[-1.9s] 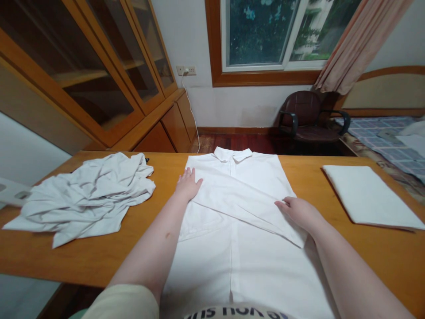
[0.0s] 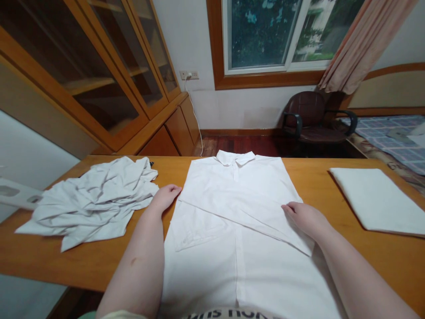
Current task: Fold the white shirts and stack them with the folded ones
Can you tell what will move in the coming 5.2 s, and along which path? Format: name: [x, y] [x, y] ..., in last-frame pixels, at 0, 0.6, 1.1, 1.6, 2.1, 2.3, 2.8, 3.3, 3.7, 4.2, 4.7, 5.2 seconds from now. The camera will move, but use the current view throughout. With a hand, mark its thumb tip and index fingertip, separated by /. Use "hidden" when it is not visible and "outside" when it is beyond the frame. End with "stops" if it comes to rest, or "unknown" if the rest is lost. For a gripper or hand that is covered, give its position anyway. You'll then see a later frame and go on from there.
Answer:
left hand: [180, 189]/[179, 192] [182, 185]/[181, 189] [184, 185]/[184, 189] [183, 184]/[183, 187] [188, 184]/[183, 190] [189, 186]/[183, 190] [187, 182]/[184, 190] stops
right hand: [283, 206]/[287, 214] [283, 205]/[288, 214] [283, 205]/[288, 214] [284, 204]/[287, 212] [285, 205]/[287, 213] [285, 204]/[289, 214] [286, 207]/[292, 215] [290, 209]/[299, 216] [293, 205]/[301, 214] [279, 210]/[277, 198] [263, 223]/[259, 202] unknown

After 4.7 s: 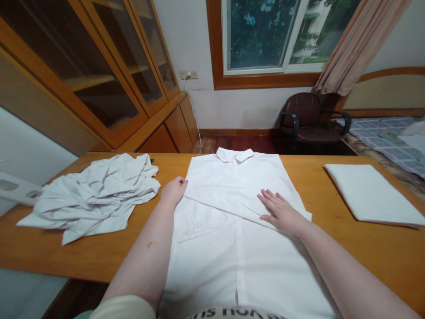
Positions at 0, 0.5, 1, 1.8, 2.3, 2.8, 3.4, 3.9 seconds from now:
left hand: [187, 181]/[184, 184] [186, 180]/[185, 182] [201, 189]/[201, 177] unknown

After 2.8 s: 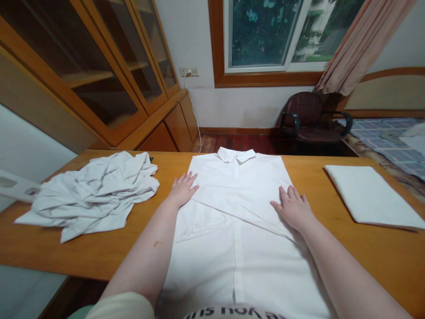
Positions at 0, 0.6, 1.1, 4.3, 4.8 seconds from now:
white collared shirt: [240, 221] [240, 221] [240, 221] [239, 241] [240, 246]
left hand: [198, 186]/[196, 175] [224, 171]/[222, 163] [243, 163]/[241, 156] [182, 186]/[182, 191] [181, 201]/[179, 203]
right hand: [272, 200]/[282, 187] [268, 201]/[272, 187] [267, 201]/[271, 187] [295, 189]/[296, 200] [303, 212]/[308, 224]

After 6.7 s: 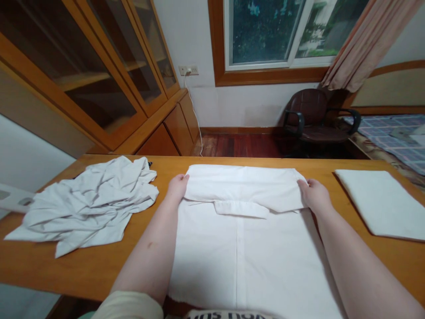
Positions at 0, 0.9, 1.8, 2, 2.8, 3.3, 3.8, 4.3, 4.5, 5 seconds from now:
left hand: [188, 176]/[188, 180] [193, 180]/[189, 171] [196, 171]/[192, 161] [195, 173]/[188, 158] [191, 169]/[191, 168] [211, 173]/[210, 166] [207, 179]/[203, 168] [230, 179]/[225, 168] [215, 176]/[209, 167] [205, 177]/[196, 169]
right hand: [300, 181]/[301, 185] [294, 183]/[299, 182] [290, 184]/[290, 175] [289, 184]/[291, 175] [290, 183]/[291, 175] [289, 183]/[290, 175] [283, 178]/[288, 169] [244, 180]/[247, 169] [259, 177]/[265, 167] [269, 179]/[276, 169]

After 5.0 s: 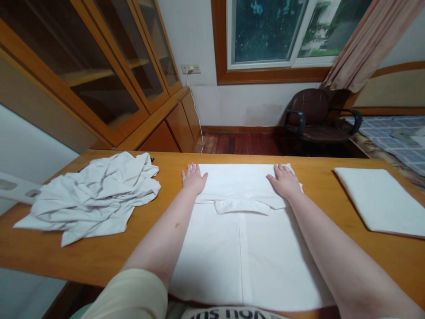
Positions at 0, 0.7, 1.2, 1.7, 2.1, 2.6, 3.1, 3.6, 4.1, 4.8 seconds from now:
left hand: [206, 173]/[197, 165] [229, 191]/[225, 178] [209, 190]/[206, 178] [207, 187]/[205, 177] [187, 181]/[185, 179] [187, 181]/[187, 182] [187, 179]/[187, 183] [187, 183]/[185, 184] [200, 183]/[197, 173] [206, 184]/[200, 172]
right hand: [269, 175]/[276, 166] [253, 195]/[255, 181] [272, 190]/[278, 178] [293, 181]/[299, 180] [296, 181]/[298, 182] [299, 179]/[301, 178] [302, 177]/[299, 184] [297, 181]/[301, 186] [283, 182]/[286, 172] [272, 190]/[272, 179]

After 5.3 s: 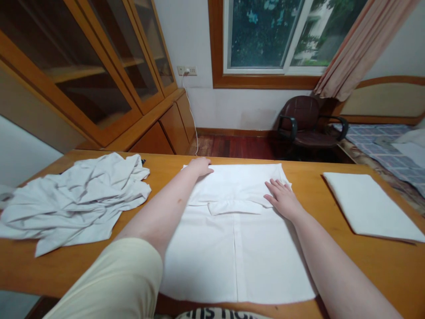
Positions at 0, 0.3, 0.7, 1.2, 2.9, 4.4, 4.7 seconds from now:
white collared shirt: [237, 222] [237, 222] [240, 219] [237, 216] [242, 232] [241, 198] [240, 202]
left hand: [212, 171]/[210, 165] [197, 173]/[194, 166] [198, 172]/[189, 167] [190, 163]/[190, 160] unknown
right hand: [266, 194]/[267, 184] [271, 177]/[269, 173] [271, 171]/[269, 158] [280, 168]/[283, 166] [308, 236]/[312, 243] [297, 195]/[299, 202] [296, 197]/[298, 204]

